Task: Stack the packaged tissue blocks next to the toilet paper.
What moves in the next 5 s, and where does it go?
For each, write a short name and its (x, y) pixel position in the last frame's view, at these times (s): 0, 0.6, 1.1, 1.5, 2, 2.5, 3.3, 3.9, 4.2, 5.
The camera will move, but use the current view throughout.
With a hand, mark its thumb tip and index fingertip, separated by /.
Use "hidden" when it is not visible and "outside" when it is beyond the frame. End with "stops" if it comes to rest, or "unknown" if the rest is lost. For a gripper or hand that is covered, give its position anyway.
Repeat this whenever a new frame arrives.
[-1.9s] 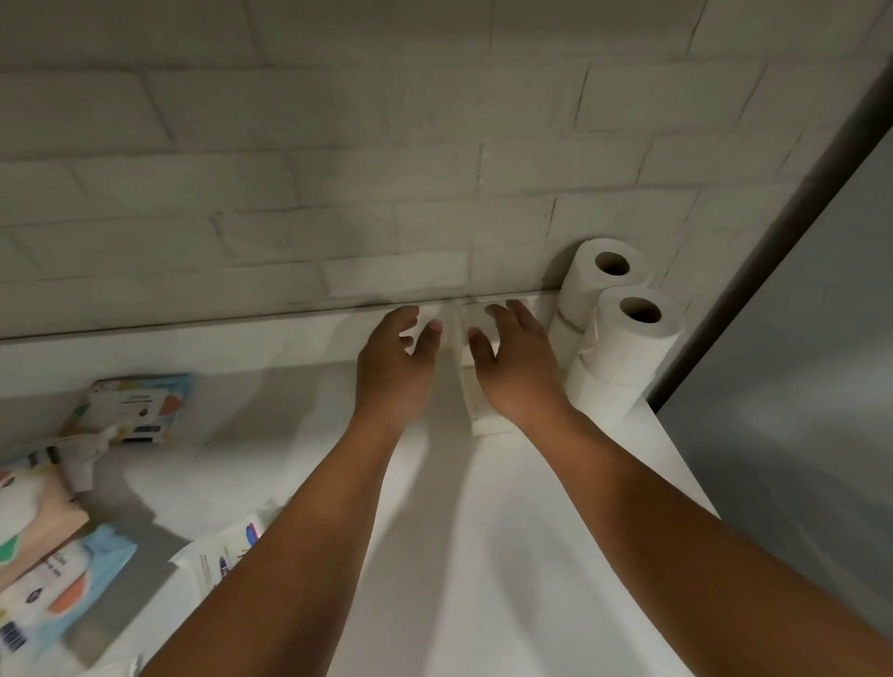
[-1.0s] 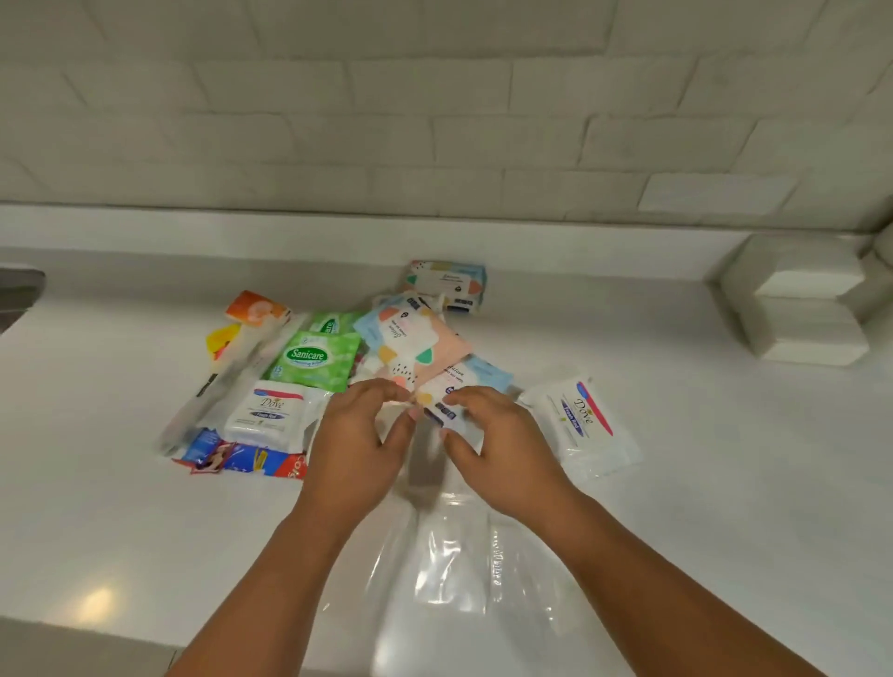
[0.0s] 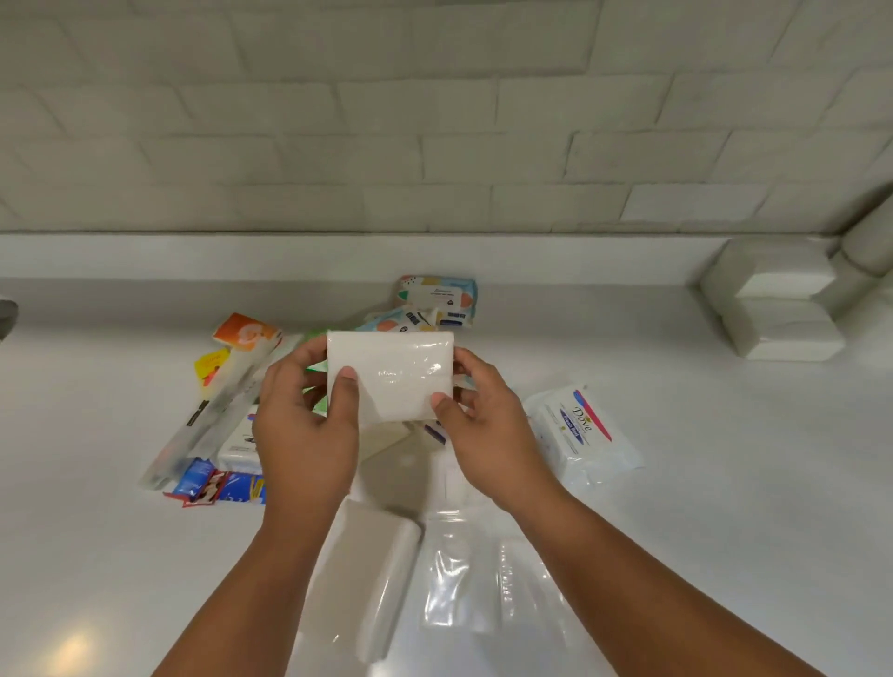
white wrapped tissue block: (391, 374) (679, 337) (817, 305) (820, 300) (816, 301) (817, 311) stops
white wrapped tissue block: (357, 584) (357, 584) (357, 584) (357, 584) (357, 584) (357, 584) (357, 584) (369, 534) (412, 496) (742, 385)
left hand: (342, 367)/(325, 338) (668, 356)/(626, 304) (808, 318)/(778, 289) (807, 304)/(785, 297) (796, 295)/(780, 298) (791, 291)/(765, 263) (418, 520)/(412, 476) (381, 608)/(341, 491) (408, 569)/(393, 450) (727, 399)/(690, 367)
right hand: (438, 394)/(447, 342) (724, 350)/(730, 321) (866, 312)/(849, 305) (854, 310)/(845, 314) (860, 298)/(839, 289) (849, 304)/(843, 275) (449, 543)/(448, 487) (387, 524)/(399, 479) (423, 468)/(432, 433) (797, 378)/(797, 376)

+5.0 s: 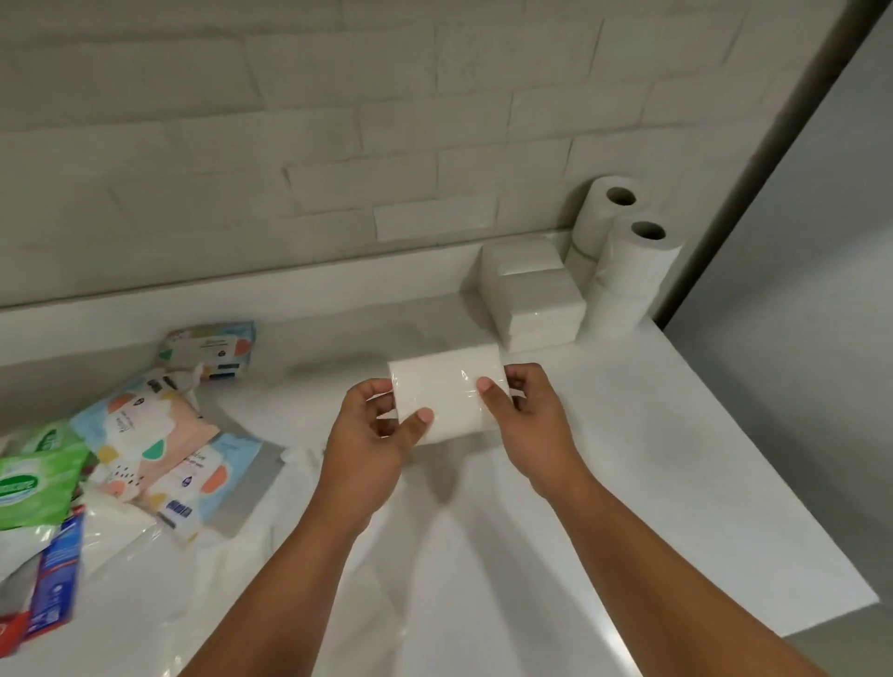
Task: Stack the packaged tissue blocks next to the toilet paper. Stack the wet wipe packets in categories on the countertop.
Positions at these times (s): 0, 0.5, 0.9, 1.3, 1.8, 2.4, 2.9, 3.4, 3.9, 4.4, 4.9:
white wrapped tissue block: (449, 392) (540, 251) (535, 225) (535, 235) stops
pair of pastel patterned wet wipe packets: (142, 433) (142, 433) (142, 433) (142, 433) (142, 433) (142, 433) (173, 421) (169, 423) (140, 426) (251, 381) (386, 328)
left hand: (429, 411)/(400, 386) (515, 255)/(501, 250) (515, 234)/(512, 236) (519, 243)/(513, 248) (500, 244)/(477, 229) (277, 365)/(268, 345) (118, 429)/(111, 404) (117, 424)/(104, 402) (94, 398)/(68, 390) (222, 336)/(203, 316) (356, 351)/(350, 349)
right hand: (483, 378)/(493, 373) (581, 242)/(575, 245) (574, 232)/(566, 240) (570, 238)/(562, 242) (544, 236)/(548, 217) (313, 367)/(304, 348) (162, 446)/(188, 406) (137, 464)/(182, 411) (122, 480)/(161, 416) (245, 355)/(252, 334) (413, 314)/(413, 316)

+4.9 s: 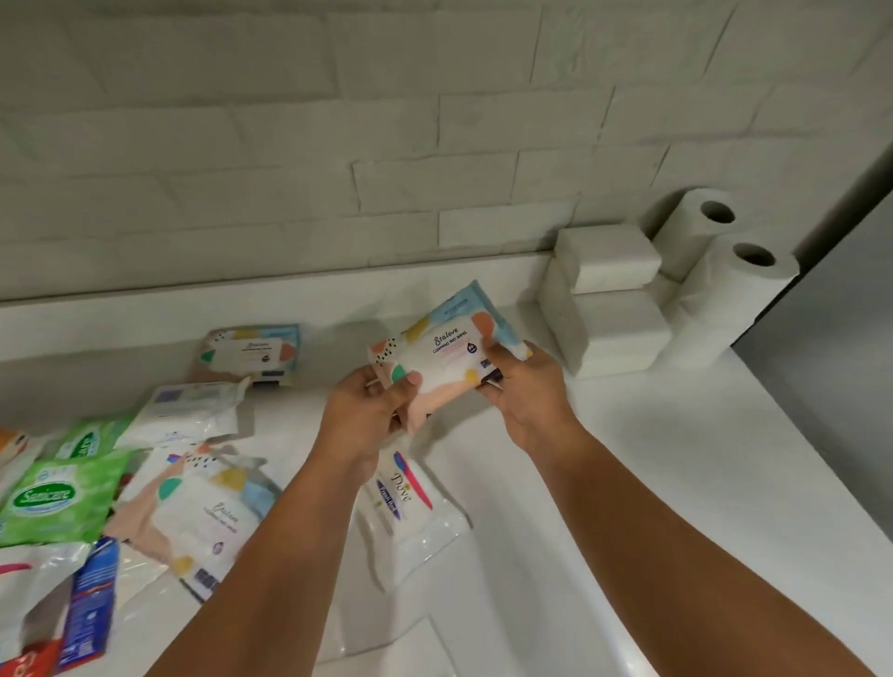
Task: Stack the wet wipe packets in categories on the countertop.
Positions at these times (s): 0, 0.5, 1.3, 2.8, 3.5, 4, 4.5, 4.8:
pair of pastel patterned wet wipe packets: (446, 352) (478, 335) (484, 329) (496, 340) stops
pastel patterned wet wipe packet: (248, 353) (248, 353) (248, 353) (240, 348) (323, 333) (450, 337) (485, 316) (490, 317)
left hand: (415, 379)/(406, 375) (466, 339)/(452, 336) (463, 322)/(434, 323) (216, 349)/(209, 353) (291, 338)/(287, 334) (405, 354)/(421, 338) (453, 329)/(444, 313) (455, 327)/(449, 313)
right hand: (482, 342)/(480, 342) (519, 355)/(515, 329) (513, 354)/(518, 319) (270, 346)/(266, 362) (375, 330)/(360, 331) (499, 335)/(496, 330) (522, 341)/(512, 311) (518, 341)/(511, 313)

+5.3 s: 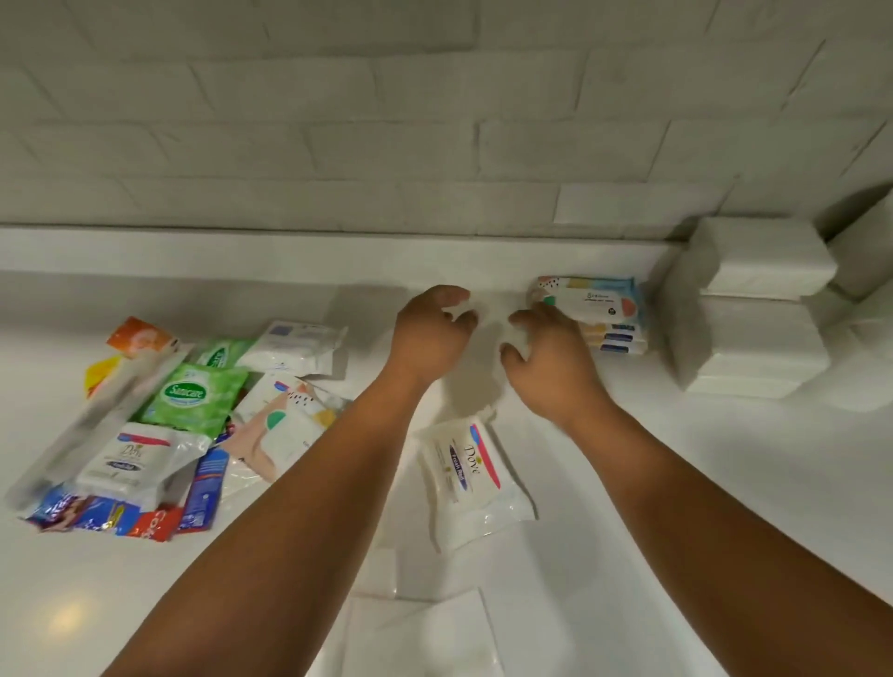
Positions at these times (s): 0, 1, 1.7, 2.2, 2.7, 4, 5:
pastel patterned wet wipe packet: (283, 427) (290, 468) (351, 413) (545, 360) (588, 290) (591, 297) (591, 297)
white Dove wipe packet: (472, 475) (472, 475) (472, 475) (472, 475) (472, 475) (472, 469) (478, 447)
left hand: (472, 310)/(466, 292) (290, 459)/(281, 421) (329, 393)/(338, 379) (502, 356)/(505, 339) (564, 290)/(548, 280) (470, 427)/(471, 393) (453, 450)/(456, 442)
right hand: (502, 348)/(509, 322) (301, 517)/(341, 451) (392, 431)/(398, 421) (601, 380)/(604, 360) (649, 323)/(624, 295) (508, 464)/(528, 434) (491, 483)/(484, 473)

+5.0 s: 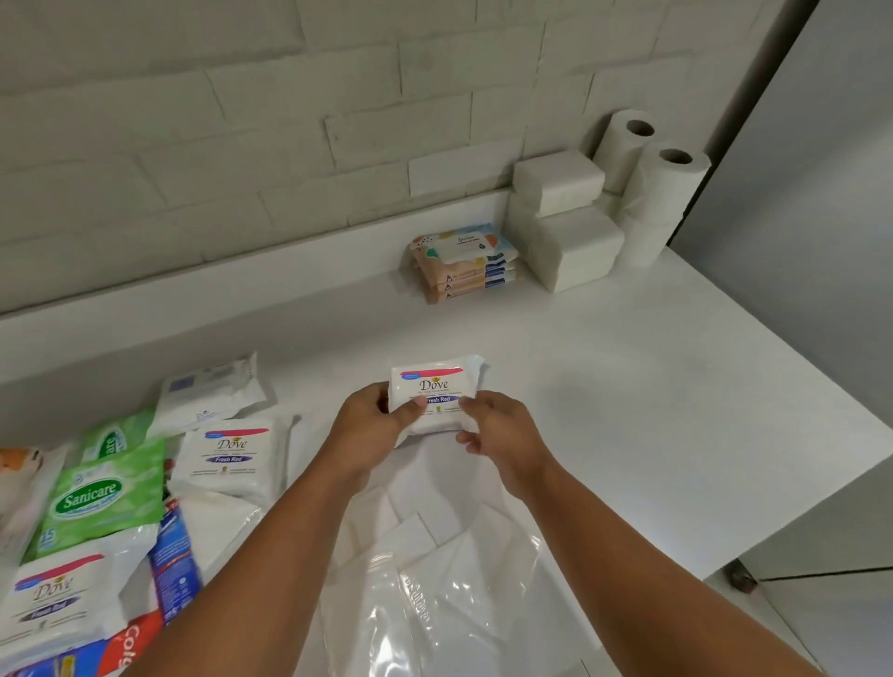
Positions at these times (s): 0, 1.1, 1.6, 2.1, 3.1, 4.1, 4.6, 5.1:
white Dove wipe packet: (435, 394) (367, 296) (367, 292) (364, 300) stops
white Dove wipe packet: (208, 392) (208, 392) (208, 392) (208, 392) (200, 391) (313, 328) (351, 272) (352, 270)
left hand: (423, 397)/(421, 391) (346, 304)/(336, 302) (345, 300)/(340, 304) (309, 310)/(294, 294) (206, 415)/(181, 380) (298, 338)/(296, 327) (347, 277)/(338, 304) (346, 271)/(342, 293)
right hand: (464, 405)/(454, 404) (401, 323)/(387, 308) (396, 318)/(390, 294) (358, 319)/(340, 292) (230, 403)/(222, 369) (349, 299)/(342, 313) (391, 279)/(381, 277) (390, 283)/(383, 271)

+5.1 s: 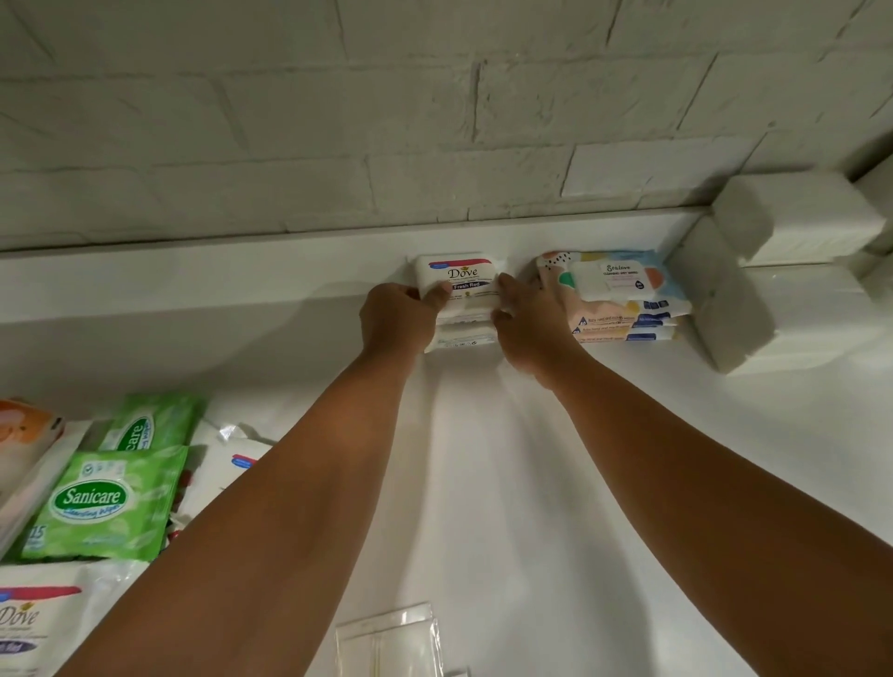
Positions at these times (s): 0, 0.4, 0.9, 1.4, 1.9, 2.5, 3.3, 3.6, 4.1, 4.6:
white Dove wipe packet: (227, 468) (227, 468) (227, 468) (231, 511) (234, 495) (374, 377) (464, 260) (463, 267) (463, 264) (476, 260)
left hand: (451, 280)/(438, 305) (445, 288)/(431, 303) (318, 345)/(322, 329) (233, 504)/(230, 420) (236, 474)/(224, 410) (360, 375)/(373, 365) (444, 266)/(431, 290) (473, 345)/(413, 247) (455, 334)/(408, 245) (415, 360)/(361, 284)
right hand: (504, 310)/(498, 289) (500, 331)/(495, 282) (363, 387)/(372, 341) (243, 572)/(288, 455) (281, 549)/(291, 451) (434, 381)/(443, 363) (493, 316)/(496, 279) (499, 322)/(494, 246) (491, 321)/(493, 245) (427, 365)/(438, 304)

